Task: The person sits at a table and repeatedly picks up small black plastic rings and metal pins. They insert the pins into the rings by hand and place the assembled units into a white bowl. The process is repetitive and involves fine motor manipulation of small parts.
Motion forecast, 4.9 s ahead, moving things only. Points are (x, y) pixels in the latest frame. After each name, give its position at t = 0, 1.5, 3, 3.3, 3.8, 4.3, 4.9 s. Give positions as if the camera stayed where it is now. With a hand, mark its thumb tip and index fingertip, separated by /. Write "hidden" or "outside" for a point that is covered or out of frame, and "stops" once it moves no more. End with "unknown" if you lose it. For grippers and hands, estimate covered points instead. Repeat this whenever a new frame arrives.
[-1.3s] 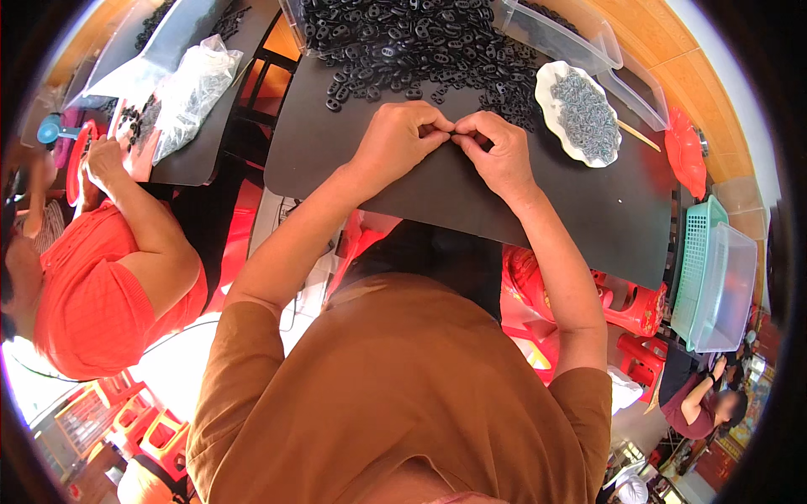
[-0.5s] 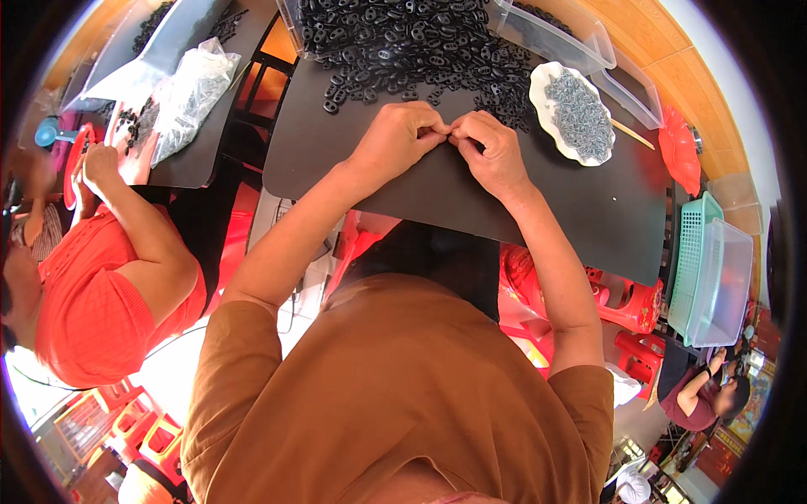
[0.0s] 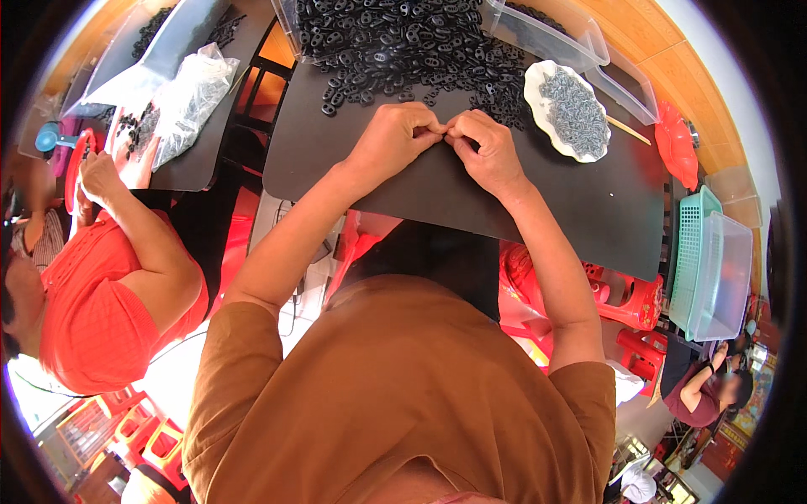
black plastic buckle: (444, 134) (507, 83) hidden hidden hidden hidden hidden
left hand: (434, 135)/(435, 130) (439, 143)/(437, 139) (379, 106)/(383, 99) (388, 113)/(402, 102) (397, 119)/(407, 103) (426, 120)/(429, 106) (432, 131)/(440, 118)
right hand: (456, 136)/(458, 134) (501, 86)/(504, 79) (555, 101)/(557, 91) (480, 105)/(480, 96) (437, 118)/(438, 106) (444, 119)/(446, 109) (543, 97)/(539, 89)

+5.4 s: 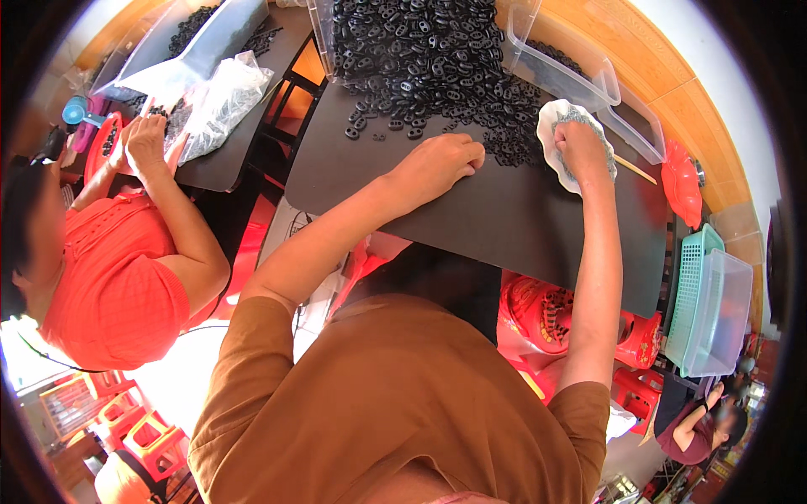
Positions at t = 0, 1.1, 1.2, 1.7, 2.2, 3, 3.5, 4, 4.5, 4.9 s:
small black plastic insert: hidden (493, 142) (493, 141) (493, 138) (491, 124) stops
left hand: (473, 170)/(476, 164) (495, 150)/(496, 142) (494, 149)/(495, 143) (491, 142)/(489, 141) (487, 126)/(488, 126) (485, 129)/(483, 131) stops
right hand: (565, 141)/(564, 143) (566, 145)/(568, 145) (566, 143)/(570, 144) (559, 120)/(559, 119) (502, 119)/(503, 117) (494, 128)/(497, 127) (498, 131)/(497, 128) (493, 135)/(497, 135) (499, 133)/(497, 125) (497, 129)/(498, 128)

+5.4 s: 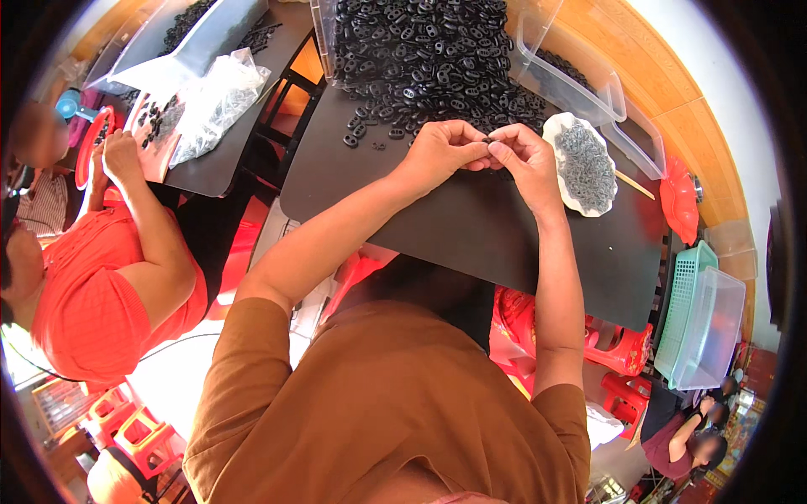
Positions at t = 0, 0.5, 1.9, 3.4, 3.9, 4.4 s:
small black plastic insert: (488, 141) (488, 146) (481, 150) (472, 154) stops
left hand: (486, 146)/(486, 145) (483, 150)/(483, 149) (423, 146)/(428, 131) (444, 146)/(452, 138) (447, 141)/(454, 128) (451, 144)/(459, 136)
right hand: (489, 146)/(488, 138) (497, 145)/(494, 144) (484, 149)/(484, 148) (475, 154)/(475, 150) (476, 153)/(475, 148) (470, 155)/(469, 151)

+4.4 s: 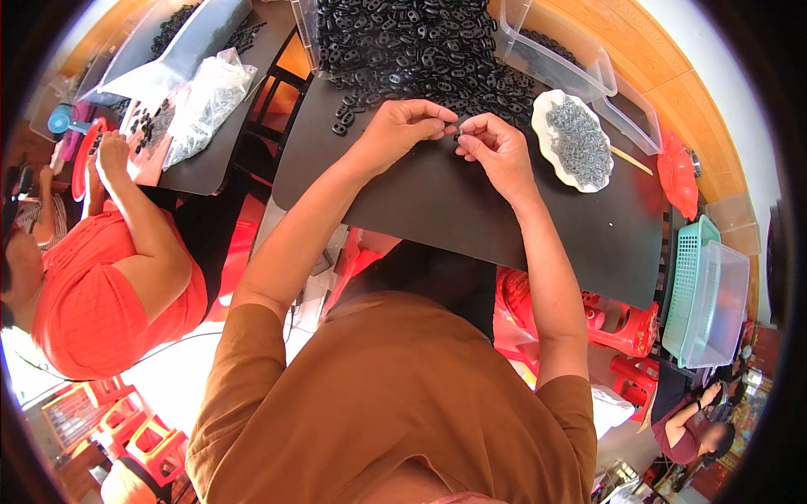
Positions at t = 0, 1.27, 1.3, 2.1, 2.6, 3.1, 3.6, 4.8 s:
black oval plastic ring: (450, 125) (455, 126) (455, 126) (454, 138) (455, 144) (456, 148) (461, 161) (461, 181)
left hand: (442, 126)/(450, 118) (447, 131)/(451, 119) (447, 131)/(451, 120) (445, 139)/(448, 132) (446, 145)/(449, 139) (448, 149)/(452, 141) (454, 161)/(456, 155) (452, 182)/(455, 177)
right hand: (461, 137)/(460, 132) (458, 141)/(463, 126) (458, 141)/(463, 126) (452, 143)/(458, 128) (459, 152)/(464, 141) (462, 150)/(465, 146) (467, 164)/(471, 162) (467, 185)/(475, 186)

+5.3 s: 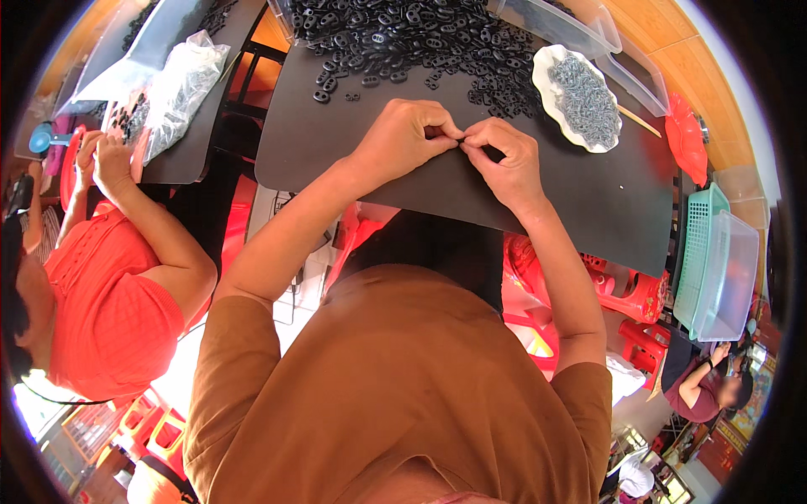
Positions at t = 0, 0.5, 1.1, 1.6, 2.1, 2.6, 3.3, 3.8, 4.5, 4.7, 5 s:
small black plastic insert: hidden hidden hidden hidden hidden (449, 96) (450, 97) (461, 87) (461, 77) stops
left hand: (452, 141)/(454, 134) (452, 140)/(452, 135) (428, 103)/(439, 89) (434, 121)/(452, 111) (432, 109)/(443, 96) (357, 118)/(367, 99) (440, 102)/(448, 90) (459, 84)/(457, 86) (459, 83)/(457, 70) stops
right hand: (468, 144)/(474, 145) (466, 144)/(473, 144) (521, 87)/(516, 75) (518, 57)/(516, 44) (560, 97)/(558, 94) (568, 81)/(571, 83) (534, 76)/(534, 73) (480, 78)/(480, 74) (470, 84)/(470, 81) (467, 85)/(467, 80) (473, 81)/(473, 77)

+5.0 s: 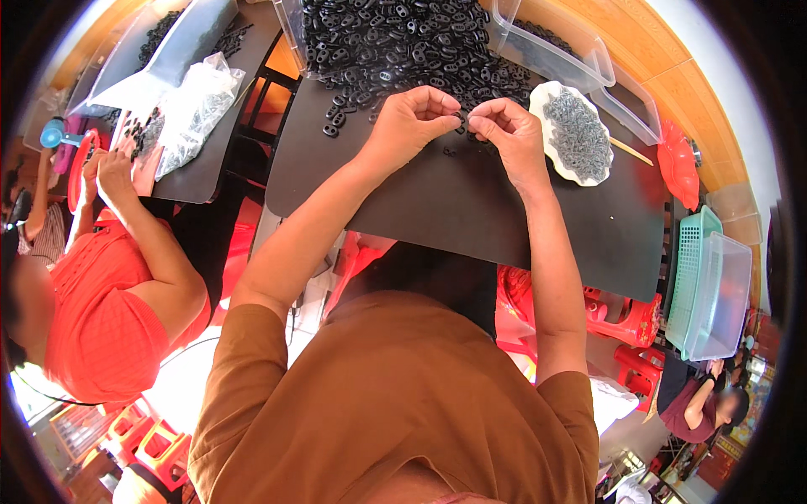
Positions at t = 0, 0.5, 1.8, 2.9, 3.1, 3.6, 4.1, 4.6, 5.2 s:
small black plastic insert: (462, 117) (461, 125) (461, 137) (433, 153) (441, 145) (439, 147) (440, 146) hidden hidden
black oval plastic ring: hidden hidden hidden (376, 119) (379, 119) (420, 127) (440, 136) stops
left hand: (454, 122)/(454, 109) (456, 128)/(454, 116) (454, 139)/(454, 129) (351, 136)/(350, 125) (375, 123)/(373, 111) (416, 131)/(419, 118) (433, 139)/(436, 129) stops
right hand: (472, 120)/(472, 116) (469, 126)/(468, 122) (466, 137)/(467, 132) (440, 155)/(443, 147) (447, 147)/(448, 138) (446, 147)/(450, 128) stops

